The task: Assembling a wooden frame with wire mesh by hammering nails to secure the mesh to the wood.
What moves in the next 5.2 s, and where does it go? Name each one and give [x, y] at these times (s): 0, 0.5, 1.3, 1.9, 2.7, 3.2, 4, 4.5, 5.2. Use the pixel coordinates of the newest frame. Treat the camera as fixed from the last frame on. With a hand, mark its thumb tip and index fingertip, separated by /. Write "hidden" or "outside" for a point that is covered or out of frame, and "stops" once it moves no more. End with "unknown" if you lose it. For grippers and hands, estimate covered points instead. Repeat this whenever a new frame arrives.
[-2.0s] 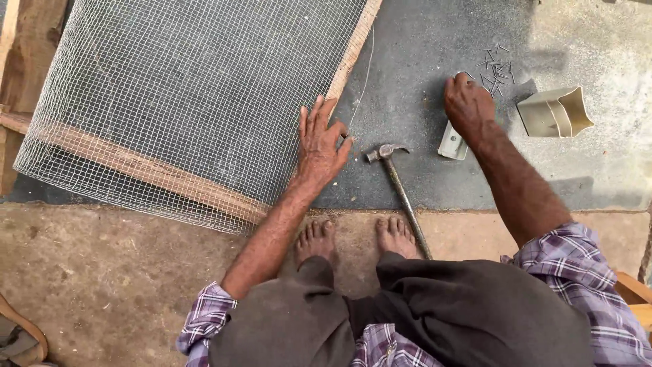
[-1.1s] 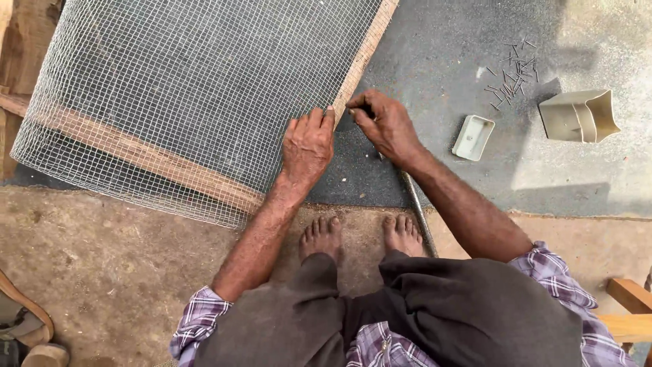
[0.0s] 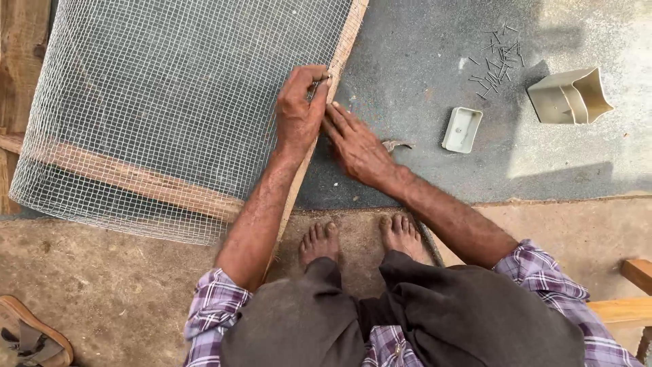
claw hammer: [413, 207] [396, 198] [390, 66] [376, 68] [432, 108] [432, 111] [435, 118] [450, 113] [454, 112]
small metal nail: [328, 77] [342, 35] [342, 39] hidden hidden hidden hidden hidden hidden
thin wire strand: [322, 102] [322, 102] [322, 102] [336, 75] [349, 51] [363, 29] [363, 33] [362, 36] [387, 58]
left hand: [325, 80]/[325, 76] [341, 38]/[340, 37] [338, 41]/[338, 38] [343, 86]/[334, 71] [333, 44]/[333, 41] [342, 32]/[344, 21] [357, 25]/[367, 13] [321, 39]/[326, 29] [341, 63]/[350, 56]
right hand: [334, 144]/[322, 111] [398, 227]/[407, 195] [399, 112]/[402, 66] [388, 108]/[384, 65] [428, 139]/[442, 99] [428, 138]/[442, 99] [432, 146]/[444, 110] [444, 142]/[457, 104] [446, 140]/[461, 101]

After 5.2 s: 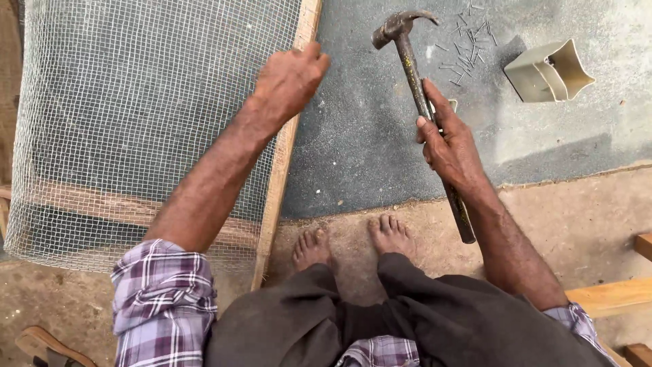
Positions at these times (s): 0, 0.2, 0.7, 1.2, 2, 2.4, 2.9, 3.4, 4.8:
claw hammer: [420, 97] [415, 97] [365, 76] [327, 73] [336, 52] [369, 70] [366, 165] stops
thin wire strand: [319, 55] [308, 68] [282, 102] [292, 106] hidden hidden hidden hidden hidden
left hand: [308, 63]/[316, 55] outside [278, 100]/[273, 106] [288, 118]/[286, 120] [293, 125]/[289, 129] [292, 121]/[288, 122] [268, 144]/[265, 145] [254, 152]/[253, 151] [266, 174]/[258, 166]
right hand: [419, 125]/[428, 84] [419, 127]/[428, 84] [377, 113]/[380, 67] [350, 106]/[342, 70] [366, 83]/[355, 41] [366, 100]/[368, 56] [406, 134]/[409, 130] [425, 67]/[424, 60] [265, 171]/[267, 166]

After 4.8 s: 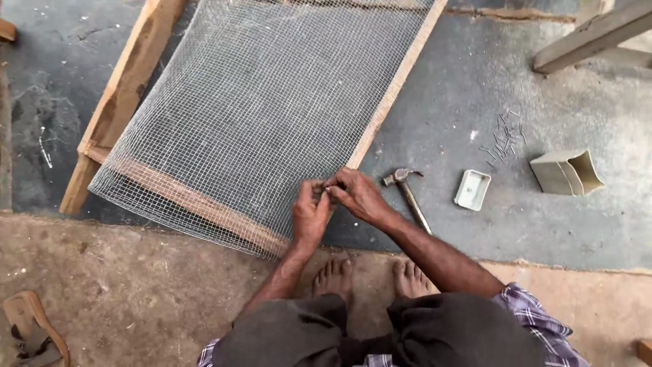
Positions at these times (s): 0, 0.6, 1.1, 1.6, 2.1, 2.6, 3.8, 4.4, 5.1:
claw hammer: [413, 205] [413, 205] [413, 205] [413, 205] [418, 215] [404, 168] [413, 152] [424, 167] [454, 169]
small metal nail: [325, 188] [325, 187] [332, 193] [365, 135] [361, 137] [361, 138] hidden hidden hidden
left hand: [327, 194]/[322, 185] [324, 192]/[324, 182] [331, 200]/[329, 198] [364, 140]/[363, 135] [359, 141]/[359, 137] [363, 142]/[361, 137] [367, 167]/[359, 154] [354, 149]/[352, 149] [341, 153]/[346, 150]
right hand: [331, 190]/[331, 187] [346, 196]/[341, 178] [349, 211]/[337, 186] [351, 219]/[340, 199] [425, 246]/[431, 220] [420, 206]/[422, 171] [417, 196]/[422, 166] [423, 200]/[432, 169] [450, 199]/[465, 170]

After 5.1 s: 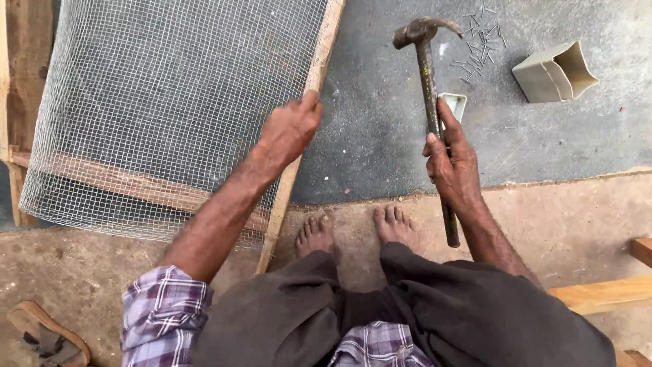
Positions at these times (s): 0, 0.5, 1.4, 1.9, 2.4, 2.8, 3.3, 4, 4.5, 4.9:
claw hammer: [431, 104] [426, 103] [374, 81] [390, 166] [393, 178] stops
small metal nail: hidden hidden hidden hidden hidden hidden hidden [319, 144] [261, 167] [257, 168]
thin wire strand: [316, 97] [276, 57] [294, 131] hidden hidden hidden hidden hidden hidden hidden
left hand: [301, 106]/[307, 100] [280, 71]/[276, 74] [292, 145]/[292, 145] [294, 165]/[295, 159] [293, 182]/[288, 188] [284, 191]/[285, 191] [274, 176]/[255, 160] [272, 179]/[256, 154] [263, 172]/[257, 167] [256, 174]/[254, 166]
right hand: [428, 141]/[442, 104] [429, 143]/[440, 102] [389, 130]/[387, 93] [402, 185]/[400, 164] [490, 65]/[495, 58] [484, 61]/[493, 50] [499, 64]/[499, 54] [323, 146]/[320, 141] [260, 165]/[263, 157] [285, 217]/[272, 187]

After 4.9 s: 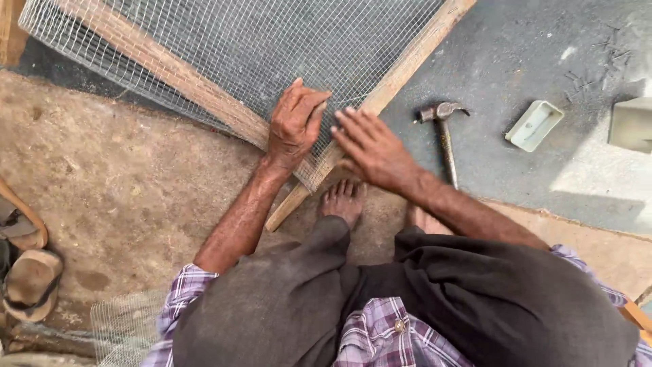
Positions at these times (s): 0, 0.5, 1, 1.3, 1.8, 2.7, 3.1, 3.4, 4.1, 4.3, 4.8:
claw hammer: [447, 155] [447, 155] [451, 151] [468, 146] [463, 98] [447, 128] [453, 101] [474, 96] [531, 70] [456, 107] [462, 149]
small metal nail: [328, 99] [404, 50] [408, 50] [407, 47] [409, 50] hidden hidden hidden hidden hidden hidden
thin wire strand: hidden [441, 102] [441, 102] [441, 102] [441, 102] [441, 102] [441, 102] [441, 102] [436, 107] [429, 111] hidden
left hand: [323, 105]/[327, 95] [400, 53]/[401, 50] [406, 57]/[410, 50] [403, 52]/[405, 48] [404, 57]/[406, 49] [410, 112]/[383, 49] [413, 127]/[382, 54] [408, 114]/[402, 80] [400, 98]/[393, 95] [399, 97]/[393, 95] [365, 92]/[374, 103]
right hand: [336, 165]/[334, 127] [345, 172]/[340, 134] [446, 179]/[468, 150] [468, 177]/[480, 152] [471, 151]/[484, 105] [467, 152]/[464, 120] [462, 139]/[470, 105] [468, 145]/[481, 114] [519, 136]/[557, 88] [471, 147]/[479, 111] [465, 169]/[464, 154]

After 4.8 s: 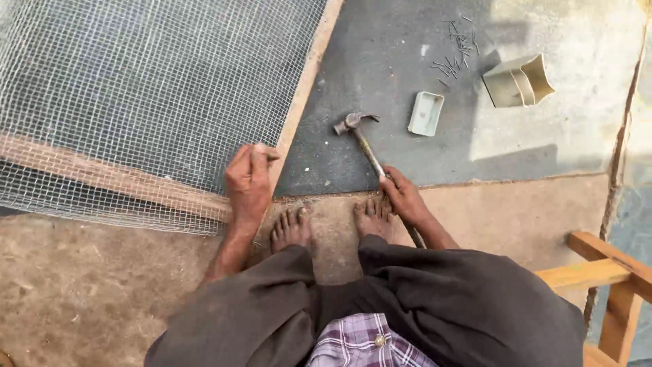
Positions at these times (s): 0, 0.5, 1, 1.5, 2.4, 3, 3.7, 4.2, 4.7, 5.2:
claw hammer: [373, 162] [365, 163] [365, 163] [365, 163] [365, 163] [365, 163] [365, 163] [376, 168] [338, 142] [357, 130]
small metal nail: hidden hidden hidden [245, 165] [243, 147] [242, 148] [284, 116] [289, 120] [287, 119] hidden
left hand: [260, 147]/[275, 152] [239, 163]/[251, 180] [242, 171]/[255, 190] [249, 173]/[258, 193] [242, 152]/[240, 140] [241, 154]/[241, 146] [285, 120]/[283, 117] [287, 127]/[285, 120] [291, 127]/[288, 123] [271, 126]/[273, 110]
right hand: [382, 178]/[378, 166] [428, 78]/[428, 71] [447, 63]/[446, 54] [248, 166]/[238, 159] [247, 145]/[247, 146] [284, 154]/[272, 126] [307, 191]/[300, 157] [380, 191]/[383, 170] [361, 173]/[350, 140] [374, 169]/[367, 136]

